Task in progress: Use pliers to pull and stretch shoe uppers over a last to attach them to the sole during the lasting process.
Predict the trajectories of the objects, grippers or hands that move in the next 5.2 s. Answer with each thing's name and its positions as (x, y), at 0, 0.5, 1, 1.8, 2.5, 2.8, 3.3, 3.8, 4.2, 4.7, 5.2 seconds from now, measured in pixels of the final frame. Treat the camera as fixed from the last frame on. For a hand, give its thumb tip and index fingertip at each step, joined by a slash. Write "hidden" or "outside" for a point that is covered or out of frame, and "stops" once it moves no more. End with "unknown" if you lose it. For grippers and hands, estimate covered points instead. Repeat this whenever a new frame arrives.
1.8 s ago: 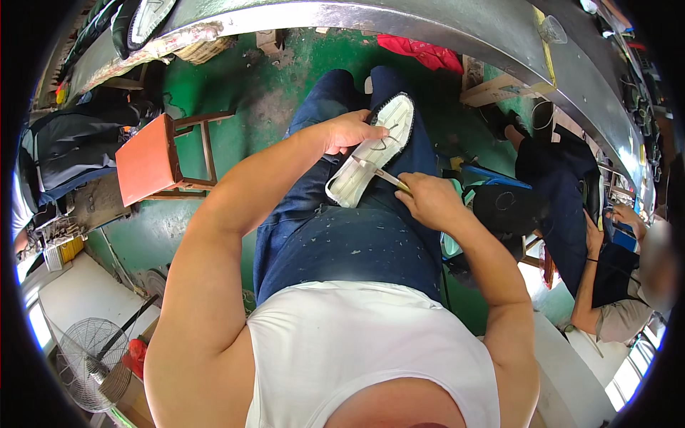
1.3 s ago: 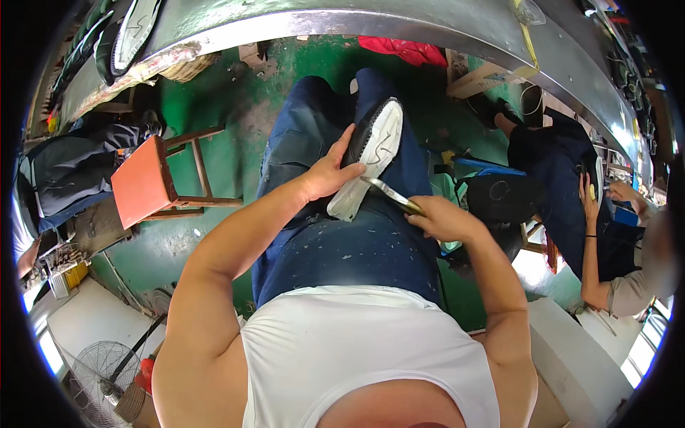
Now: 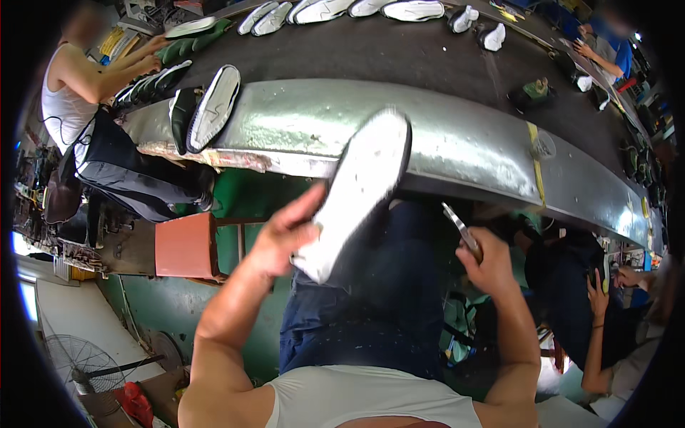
metal lasting pliers: (462, 230) (430, 106) (435, 120) (422, 106) (414, 325) (428, 295) (415, 237) (417, 216) (400, 285) (401, 275) (432, 326)
black shoe on green last: (355, 195) (374, 42) (387, 45) stops
black shoe on green last: (324, 10) (324, 10) (324, 10) (303, 51) (280, 122) (292, 144) (370, 284) (368, 290) (364, 289) (368, 286) (363, 290)
black shoe on green last: (303, 9) (303, 9) (303, 9) (275, 50) (249, 104) stops
left hand: (321, 229)/(325, 189) (375, 51)/(380, 33) (316, 20)/(293, 18) (281, 64)/(258, 70) (300, 86)/(283, 76) (306, 101)/(307, 81) (358, 274)/(374, 226) (377, 265)/(377, 231) (365, 257)/(369, 229) (370, 254)/(378, 230) (358, 260)/(361, 235)
right hand: (456, 251)/(464, 235) (441, 114)/(449, 98) (447, 129)/(449, 105) (433, 120)/(440, 100) (411, 337)/(422, 324) (421, 315)/(434, 298) (397, 271)/(401, 251) (404, 252)/(408, 241) (399, 308)/(395, 301) (396, 291)/(399, 278) (433, 341)/(436, 327)

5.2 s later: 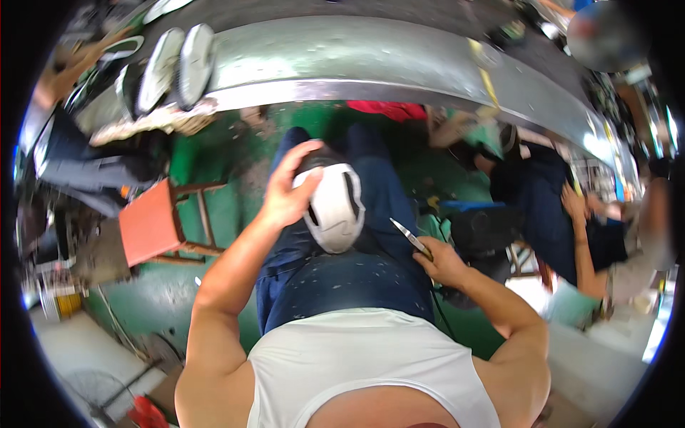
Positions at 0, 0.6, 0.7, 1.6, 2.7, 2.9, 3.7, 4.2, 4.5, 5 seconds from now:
metal lasting pliers: (413, 240) (505, 250) (502, 249) (461, 253) hidden hidden (401, 249) (407, 244) (406, 240) (395, 216)
black shoe on green last: (332, 201) (318, 213) (318, 213) (320, 212) (332, 224) (338, 229) (345, 229) (346, 232) (349, 233) (353, 222)
left hand: (319, 173)/(318, 147) (292, 190)/(287, 157) (292, 190)/(286, 157) (296, 191)/(290, 161) (339, 250)/(335, 220) (342, 256)/(342, 228) (349, 262)/(360, 252) (353, 262)/(362, 249) (354, 271)/(362, 251) (351, 249)/(353, 205)
right hand: (419, 255)/(417, 240) (487, 258)/(506, 262) (484, 257)/(503, 263) (459, 269)/(469, 266) (435, 334)/(442, 329) (435, 334)/(441, 330) (358, 239)/(375, 225) (358, 239)/(378, 226) (360, 237)/(373, 225) (361, 251)/(371, 210)

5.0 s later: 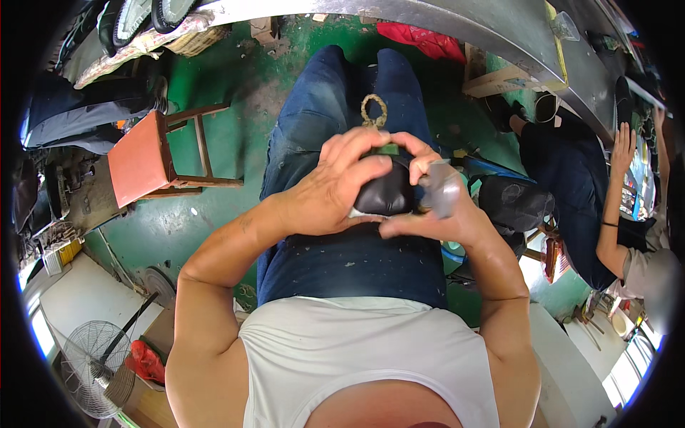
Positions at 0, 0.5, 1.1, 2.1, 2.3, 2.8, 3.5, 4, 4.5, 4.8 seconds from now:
metal lasting pliers: (440, 190) (430, 119) (429, 183) (388, 178) (401, 151) (416, 157) (398, 168) (445, 178) (413, 172) (405, 149)
black shoe on green last: (383, 184) (379, 116) (374, 150) (378, 145) (379, 145) (380, 149) (385, 148) (368, 119) (371, 142) (381, 144)
left hand: (372, 213)/(390, 166) (361, 99)/(359, 92) (348, 180)/(372, 138) (343, 139)/(349, 136) (351, 144)/(352, 129) (371, 162)/(384, 135) (361, 177)/(346, 143) (367, 125)/(357, 81) (352, 141)/(346, 146) (357, 136)/(360, 132)
right hand: (387, 223)/(411, 176) (391, 138)/(402, 113) (426, 208)/(421, 189) (403, 199)/(405, 181) (417, 170)/(417, 148) (429, 181)/(431, 173) (404, 185)/(416, 181) (432, 199)/(432, 184) (421, 198)/(418, 175) (416, 177)/(428, 168)

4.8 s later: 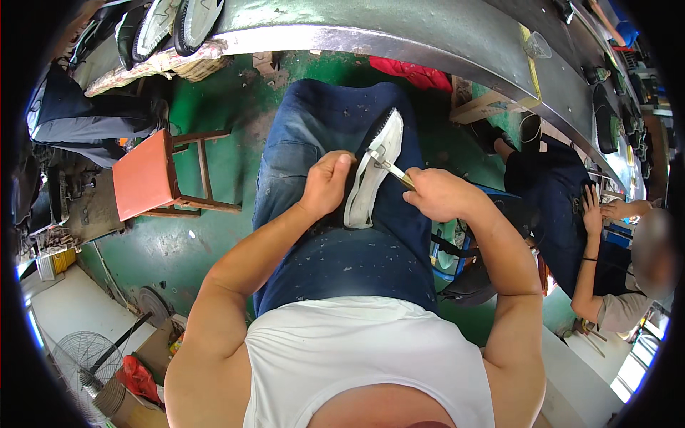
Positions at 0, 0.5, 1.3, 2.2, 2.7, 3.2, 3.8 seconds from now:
metal lasting pliers: (394, 171) (387, 162) (392, 132) (384, 213) (395, 183) (406, 176) (412, 173)
black shoe on green last: (372, 168) (367, 163) (365, 166) (370, 165) (363, 166) outside outside
left hand: (351, 161)/(353, 158) (363, 157)/(353, 134) (365, 161)/(353, 128) (364, 175)/(350, 145) (351, 186)/(342, 152) outside outside
right hand: (405, 196)/(416, 188) (390, 189)/(395, 183) (393, 150)/(397, 164) (402, 232)/(405, 225) (398, 206)/(403, 208) (412, 191)/(400, 200) (421, 187)/(406, 198)

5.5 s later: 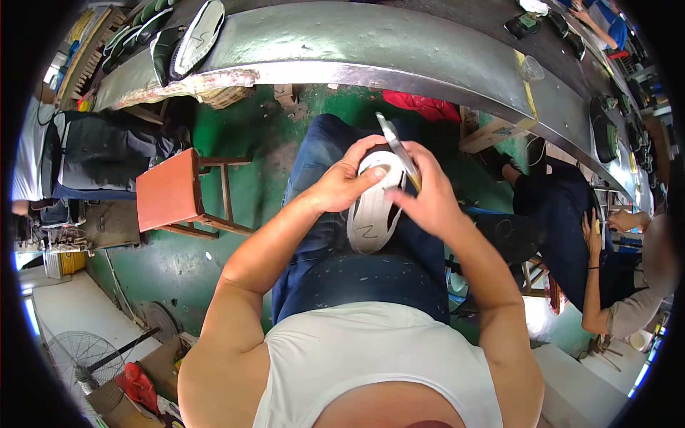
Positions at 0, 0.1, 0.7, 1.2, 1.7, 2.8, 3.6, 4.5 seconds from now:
metal lasting pliers: (399, 152) (411, 139) (455, 153) (409, 191) (397, 188) (408, 152) (407, 209) (389, 206)
black shoe on green last: (376, 200) (379, 200) (380, 199) (369, 197) (367, 196) (375, 193) (388, 192) (380, 189)
left hand: (383, 170)/(385, 138) (388, 171)/(392, 142) (390, 172)/(392, 144) (374, 158)/(376, 136) (371, 160)/(373, 140) (369, 167)/(371, 155) (377, 221)/(372, 183) (349, 178)/(358, 180)
right hand: (395, 180)/(408, 147) (408, 176)/(407, 146) (445, 174)/(440, 171) (406, 207)/(400, 209) (400, 209)/(405, 200) (389, 183)/(402, 169) (419, 227)/(420, 211) (403, 225)/(404, 210)

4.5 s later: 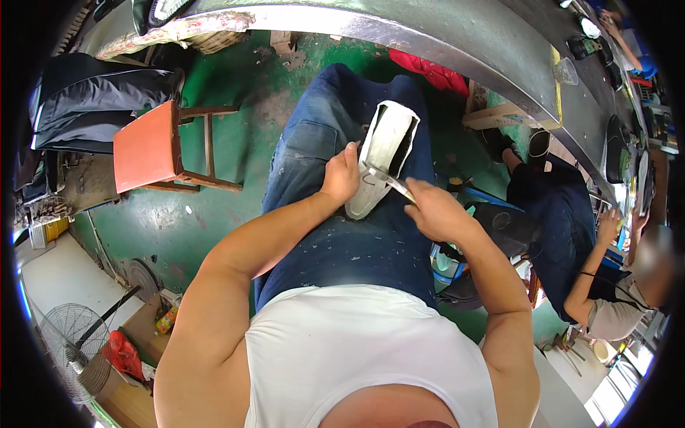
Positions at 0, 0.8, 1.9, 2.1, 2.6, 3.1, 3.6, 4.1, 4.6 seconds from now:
metal lasting pliers: (392, 182) (410, 139) (430, 183) (415, 177) (397, 169) (431, 156) (403, 198) (406, 205) (402, 182)
left hand: (351, 143)/(359, 144) (387, 172)/(394, 136) (394, 102)/(396, 120) (376, 132)/(387, 135) (382, 135)/(378, 130) (401, 145)/(385, 133) (405, 151)/(385, 135) (379, 186)/(370, 146) (370, 203)/(361, 155)
right hand: (404, 204)/(407, 188) (416, 152)/(424, 155) (430, 213)/(430, 199) (426, 204)/(430, 175) (391, 193)/(392, 193) (430, 175)/(426, 186) (416, 221)/(420, 210) (420, 221)/(422, 231) (408, 199)/(416, 204)

